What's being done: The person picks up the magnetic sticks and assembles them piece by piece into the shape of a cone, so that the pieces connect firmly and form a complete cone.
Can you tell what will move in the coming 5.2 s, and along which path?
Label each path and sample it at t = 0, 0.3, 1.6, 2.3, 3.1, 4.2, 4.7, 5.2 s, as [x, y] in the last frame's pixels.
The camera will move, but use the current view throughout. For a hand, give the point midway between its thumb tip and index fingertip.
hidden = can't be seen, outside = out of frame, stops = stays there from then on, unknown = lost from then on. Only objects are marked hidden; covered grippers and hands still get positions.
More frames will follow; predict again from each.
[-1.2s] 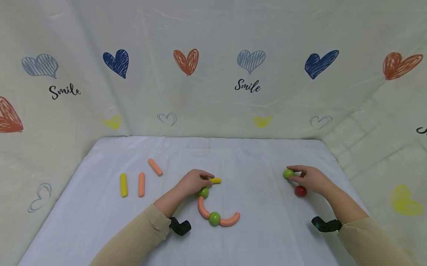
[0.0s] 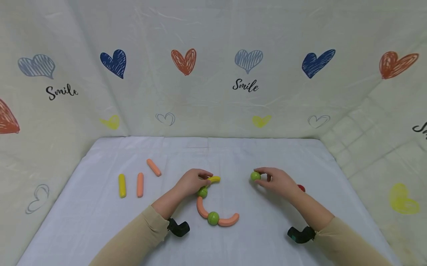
green magnetic ball: [255, 177] [242, 180] [226, 182] [226, 183] [226, 183] [226, 188] stops
chain of curved magnetic sticks and green balls: [200, 208] [200, 209] [201, 208] [201, 209] [201, 208] [205, 214] [210, 216] [210, 216]
right hand: [261, 177] [247, 181] [230, 184] [237, 191] [239, 219] [239, 211] [239, 204] [243, 200]

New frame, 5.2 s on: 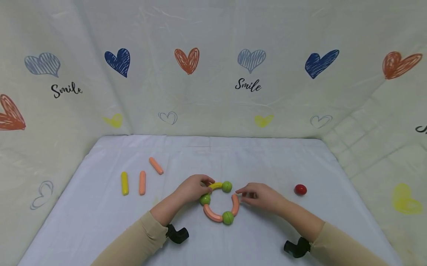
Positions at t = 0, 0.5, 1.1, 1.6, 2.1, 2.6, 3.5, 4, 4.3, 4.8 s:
green magnetic ball: [227, 187] [227, 187] [226, 188] [227, 188] [226, 187] [220, 180] [216, 176] stops
chain of curved magnetic sticks and green balls: [211, 214] [211, 214] [214, 216] [215, 217] [216, 217] [221, 210] [222, 204] stops
left hand: [219, 188] [219, 188] [219, 190] [220, 191] [219, 191] [216, 187] [214, 184] [214, 185] [213, 185] [202, 177]
right hand: [244, 199] [240, 201] [239, 200] [238, 198] [238, 196] [233, 185] [234, 182] [237, 188] stops

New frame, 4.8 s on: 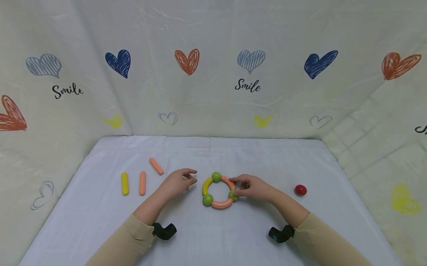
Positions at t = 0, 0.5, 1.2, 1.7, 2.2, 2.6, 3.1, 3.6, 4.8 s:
straight pink magnetic stick: [156, 166] [156, 166] [157, 167] [160, 167] [164, 168] [164, 168] [166, 165] [169, 166] [199, 165]
left hand: [202, 178] [173, 164] [161, 163] [166, 164] [170, 166] [171, 167] [173, 164] [176, 165] [206, 163]

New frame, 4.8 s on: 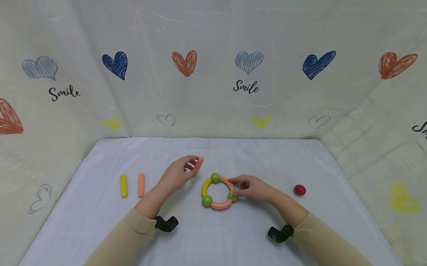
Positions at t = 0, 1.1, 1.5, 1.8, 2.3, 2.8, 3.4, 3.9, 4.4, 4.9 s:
straight pink magnetic stick: [197, 166] [216, 168] stops
straight pink magnetic stick: [141, 185] [141, 185] [141, 185] [141, 185] [141, 185] [142, 185] [142, 186] [143, 185] [143, 185] [150, 180]
left hand: [204, 165] [222, 167] [221, 165] [218, 165] [198, 165] [168, 171] [147, 180] [148, 182] [148, 181] [155, 178]

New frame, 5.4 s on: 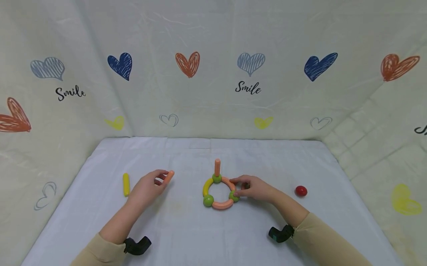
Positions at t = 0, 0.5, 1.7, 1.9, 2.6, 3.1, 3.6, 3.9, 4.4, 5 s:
chain of curved magnetic sticks and green balls: [223, 205] [223, 205] [223, 205] [223, 205] [223, 205] [223, 205] [221, 206] [215, 205] [205, 199] [202, 195]
straight pink magnetic stick: [167, 180] [187, 183] [210, 190] [210, 190] [210, 190] [210, 190] [209, 189] [204, 186] [201, 176] [202, 171]
left hand: [174, 178] [193, 182] [217, 189] [216, 190] [209, 196] [210, 203] [211, 202] [208, 196] [203, 185] [202, 183]
right hand: [237, 189] [237, 189] [237, 189] [237, 189] [237, 190] [239, 192] [238, 196] [236, 199] [228, 202] [227, 196]

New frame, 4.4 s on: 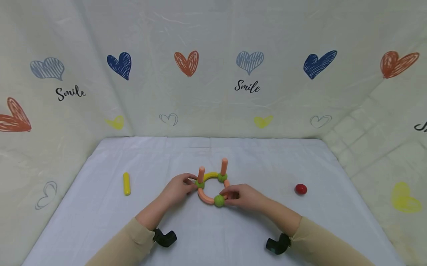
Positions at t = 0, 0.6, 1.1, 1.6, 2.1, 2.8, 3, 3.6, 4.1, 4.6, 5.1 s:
chain of curved magnetic sticks and green balls: [205, 198] [202, 194] stops
left hand: [203, 184] [201, 182] [203, 188] [204, 187] [204, 186] [183, 179] [171, 178] [136, 176] [127, 177] [130, 178] [130, 179]
right hand: [227, 201] [227, 195] [230, 192] stops

